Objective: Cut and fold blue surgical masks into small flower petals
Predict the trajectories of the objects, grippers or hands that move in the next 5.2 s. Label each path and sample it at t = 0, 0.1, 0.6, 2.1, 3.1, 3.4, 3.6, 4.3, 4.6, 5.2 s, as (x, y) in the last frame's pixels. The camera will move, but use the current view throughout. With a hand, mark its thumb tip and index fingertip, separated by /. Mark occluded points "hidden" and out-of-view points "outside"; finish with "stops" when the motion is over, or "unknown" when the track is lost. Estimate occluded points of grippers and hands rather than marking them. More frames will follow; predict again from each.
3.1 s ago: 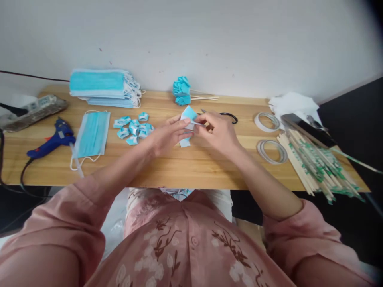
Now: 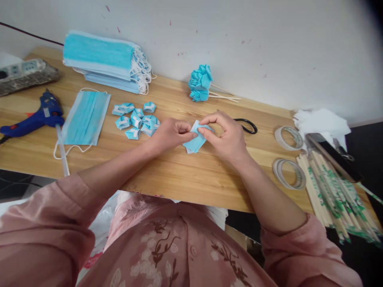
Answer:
small folded blue mask piece: (199, 132) (199, 132) (201, 132) (198, 133) (200, 128) (202, 124) (201, 122) stops
left hand: (200, 135)/(190, 141) (199, 136)/(190, 142) (198, 136)/(190, 143) (198, 137)/(190, 144) (199, 131)/(188, 140) (198, 128)/(189, 136) (197, 126)/(188, 135) (200, 120)/(194, 126) (201, 123)/(195, 126) (197, 118)/(192, 123)
right hand: (200, 128)/(201, 127) (200, 128)/(201, 128) (198, 132)/(198, 125) (198, 129)/(200, 132) (199, 126)/(201, 108) (192, 131)/(196, 111) (195, 131)/(197, 113) (198, 128)/(199, 108) (194, 130)/(195, 117) (210, 113)/(211, 124)

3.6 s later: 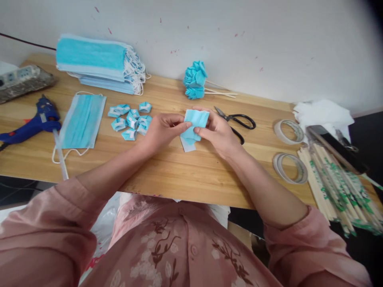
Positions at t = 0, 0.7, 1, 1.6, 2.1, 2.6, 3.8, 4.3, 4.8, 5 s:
small folded blue mask piece: (196, 120) (193, 117) (196, 119) (194, 119) (188, 113) (197, 126) (193, 128) (192, 125) stops
left hand: (193, 124)/(183, 133) (195, 118)/(189, 124) (196, 121)/(191, 124) (192, 116)/(188, 121) (188, 109)/(181, 119) (195, 129)/(190, 137) (192, 127)/(197, 113) (195, 126)/(196, 116) (193, 122)/(196, 109) (191, 121)/(194, 107)
right hand: (191, 129)/(192, 111) (194, 126)/(195, 106) (190, 128)/(190, 115) (204, 110)/(206, 121) (191, 124)/(200, 130) (194, 125)/(192, 115) (196, 126)/(194, 132) (200, 120)/(195, 111) (189, 127)/(193, 109) (191, 126)/(191, 116)

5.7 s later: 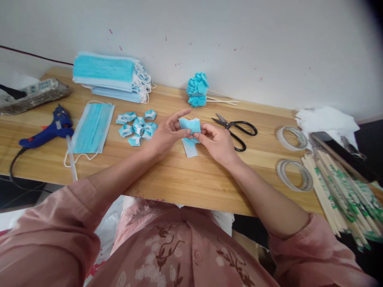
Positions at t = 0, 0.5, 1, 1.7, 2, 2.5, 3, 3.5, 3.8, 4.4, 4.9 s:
small folded blue mask piece: (190, 126) (192, 128) (192, 130) (186, 124) (184, 125) (189, 130) (188, 135) (189, 137) (189, 137) (192, 130) (191, 131)
left hand: (193, 132)/(191, 112) (196, 133)/(193, 113) (200, 137)/(197, 128) (195, 125)/(185, 127) (193, 122)/(183, 125) (196, 131)/(190, 131) (193, 141)/(185, 147) (195, 143)/(192, 150) (202, 144)/(195, 148) (200, 130)/(199, 131) (200, 130)/(198, 129)
right hand: (191, 134)/(192, 133) (193, 133)/(201, 136) (196, 132)/(198, 136) (192, 132)/(197, 138) (192, 136)/(197, 142) (203, 128)/(196, 120) (191, 138)/(190, 143) (194, 135)/(194, 143) (196, 134)/(194, 140) (198, 127)/(202, 133) (197, 128)/(202, 132)

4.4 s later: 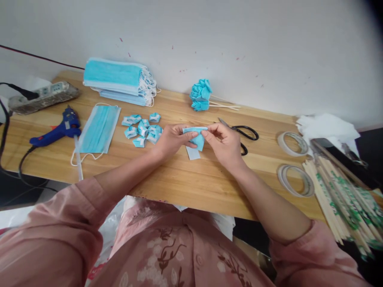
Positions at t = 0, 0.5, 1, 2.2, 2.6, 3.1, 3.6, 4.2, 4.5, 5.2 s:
left hand: (204, 134)/(201, 134) (203, 133)/(201, 132) (200, 130)/(198, 131) (200, 128)/(196, 127) (200, 134)/(197, 126) (201, 131)/(199, 130) (201, 130)/(196, 131) (205, 138)/(201, 138) (205, 136)/(199, 138) (197, 126)/(189, 130)
right hand: (201, 131)/(204, 136) (200, 132)/(205, 135) (204, 127)/(205, 135) (192, 138)/(198, 133) (192, 139)/(198, 138) (199, 132)/(203, 136) (198, 132)/(201, 137) (197, 132)/(202, 136) (199, 132)/(203, 137) (206, 125)/(206, 135)

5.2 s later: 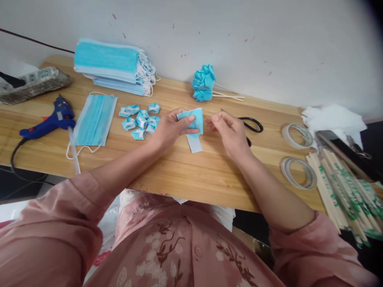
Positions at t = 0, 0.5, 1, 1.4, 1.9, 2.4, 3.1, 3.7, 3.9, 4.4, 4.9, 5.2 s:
small folded blue mask piece: (192, 121) (195, 122) (190, 117) (183, 113) (179, 110) (179, 108) (178, 109) (180, 109) (181, 110) (185, 114) stops
black-handled scissors: (245, 125) (245, 125) (245, 125) (239, 129) (252, 131) (228, 141) (219, 146) (220, 146) (220, 146) (218, 145) stops
left hand: (200, 117)/(191, 121) (203, 119)/(196, 122) (196, 112)/(187, 115) (188, 106)/(183, 110) (181, 103)/(178, 105) (178, 104)/(178, 103) (178, 103)/(178, 101) (179, 106)/(180, 103) (181, 107)/(181, 106) (187, 109)/(186, 111) stops
right hand: (210, 115)/(209, 126) (197, 125)/(207, 133) (203, 130)/(206, 133) (238, 128)/(238, 123) (240, 133)/(235, 115) (219, 131)/(203, 138) (212, 137)/(195, 144) (211, 137)/(195, 144) (210, 137)/(195, 143) (210, 135)/(195, 143) stops

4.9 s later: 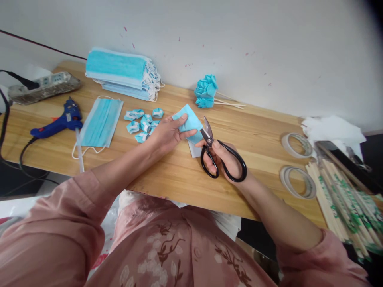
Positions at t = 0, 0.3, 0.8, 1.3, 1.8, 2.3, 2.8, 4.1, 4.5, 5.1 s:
small folded blue mask piece: (188, 119) (188, 119) (188, 118) (188, 118) (187, 118) (185, 118) (187, 120) (193, 124) stops
left hand: (188, 116)/(188, 117) (189, 115)/(189, 117) (188, 114)/(189, 115) (188, 115)/(188, 117) (189, 114)/(188, 117) (189, 113)/(188, 117) (191, 114)/(190, 118) (197, 120)/(199, 120) stops
right hand: (212, 140)/(197, 148) (212, 140)/(197, 149) (213, 140)/(197, 149) (212, 140)/(197, 149) (211, 140)/(197, 148) (225, 143)/(195, 142) (222, 142)/(196, 134) (220, 138)/(197, 132) (221, 137)/(197, 133) (219, 137)/(198, 128)

